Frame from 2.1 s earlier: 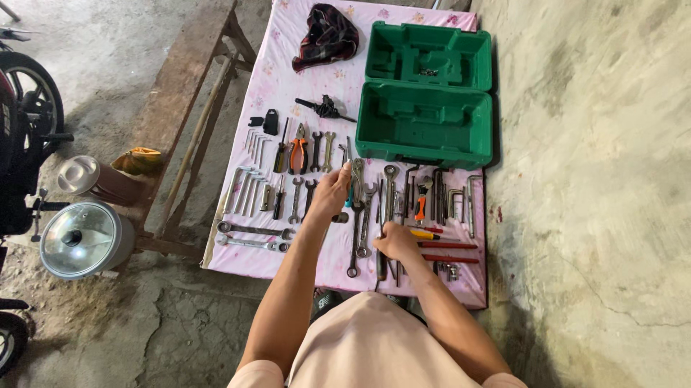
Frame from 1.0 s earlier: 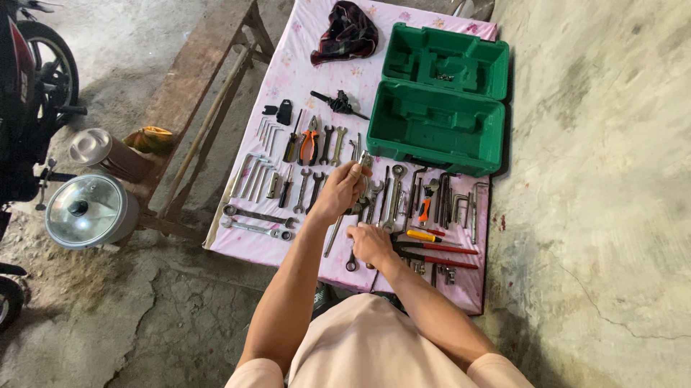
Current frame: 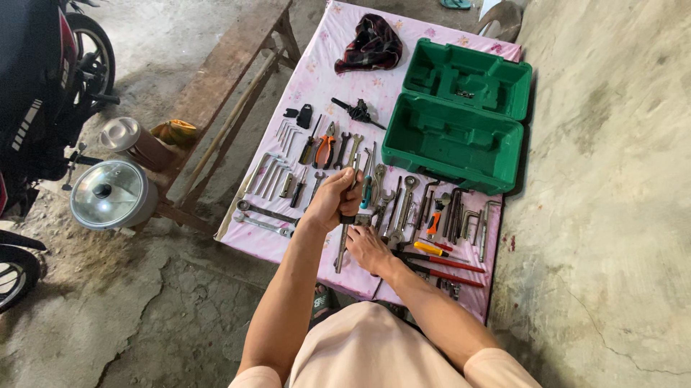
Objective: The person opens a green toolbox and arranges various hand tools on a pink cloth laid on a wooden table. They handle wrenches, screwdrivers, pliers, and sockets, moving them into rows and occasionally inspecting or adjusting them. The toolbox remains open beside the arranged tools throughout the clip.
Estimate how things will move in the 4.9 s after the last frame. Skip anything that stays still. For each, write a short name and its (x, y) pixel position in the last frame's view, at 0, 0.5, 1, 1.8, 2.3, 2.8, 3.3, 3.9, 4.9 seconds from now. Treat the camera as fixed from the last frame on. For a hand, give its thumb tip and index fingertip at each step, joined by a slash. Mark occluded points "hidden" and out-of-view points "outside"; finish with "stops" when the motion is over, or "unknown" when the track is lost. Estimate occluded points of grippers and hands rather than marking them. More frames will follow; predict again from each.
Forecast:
sliding T-handle socket wrench: (347, 214) (337, 212) (346, 202) (360, 190) (360, 188) stops
long dark combination wrench: (376, 215) (395, 194) (415, 169) (412, 193) (415, 177) (419, 177) (422, 177) (416, 182) hidden
left hand: (350, 169)/(358, 181) (344, 166)/(351, 181) (359, 158)/(364, 174) (373, 157)/(374, 173) (373, 156)/(374, 170) (374, 155)/(374, 170) (376, 159)/(375, 168) (375, 152)/(372, 159) (376, 159)/(374, 171)
right hand: (358, 249)/(346, 239) (340, 199)/(340, 190) (410, 178)/(400, 175) (413, 195)/(413, 191) (419, 198)/(420, 194) (413, 200)/(415, 204) (415, 198)/(420, 203) (417, 194)/(422, 196) (413, 201)/(416, 208)

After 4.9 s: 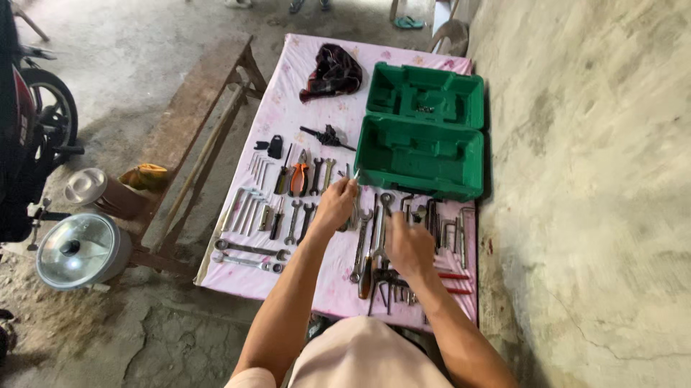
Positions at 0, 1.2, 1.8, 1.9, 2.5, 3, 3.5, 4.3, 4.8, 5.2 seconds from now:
sliding T-handle socket wrench: (344, 210) (356, 218) (360, 221) (360, 222) (359, 224) (360, 222) (352, 192) (379, 219) (356, 210) (352, 215)
long dark combination wrench: hidden (420, 171) (414, 163) (414, 163) (408, 179) (401, 195) (430, 196) (436, 177) (400, 207) (398, 204)
left hand: (353, 183)/(352, 195) (361, 174)/(362, 195) (360, 168)/(363, 192) (360, 167)/(364, 193) (348, 157)/(360, 193) (347, 161)/(368, 177) (305, 162)/(316, 169) (404, 207)/(400, 222) (375, 178)/(379, 189) (372, 174)/(384, 183)
right hand: (392, 221)/(396, 228) (412, 193)/(401, 206) (409, 184)/(395, 198) (409, 184)/(395, 199) (402, 197)/(390, 212) (395, 210)/(383, 226) (408, 207)/(407, 212) (418, 198)/(421, 206) (404, 225)/(409, 229) (401, 222)/(406, 225)

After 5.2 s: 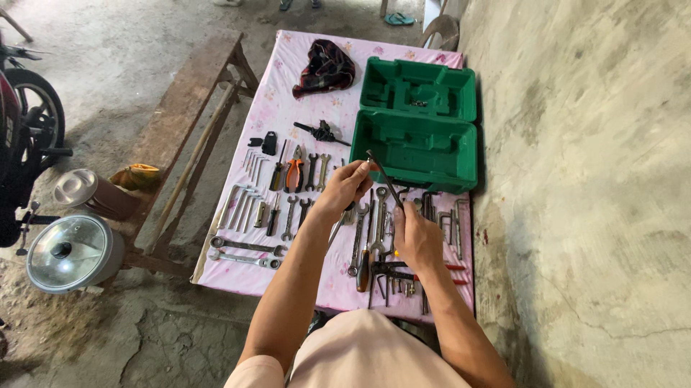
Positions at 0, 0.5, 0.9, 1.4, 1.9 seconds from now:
sliding T-handle socket wrench: (348, 205) (344, 194) (348, 192) stops
long dark combination wrench: (393, 192) (386, 192) (390, 189) (399, 206) (398, 212)

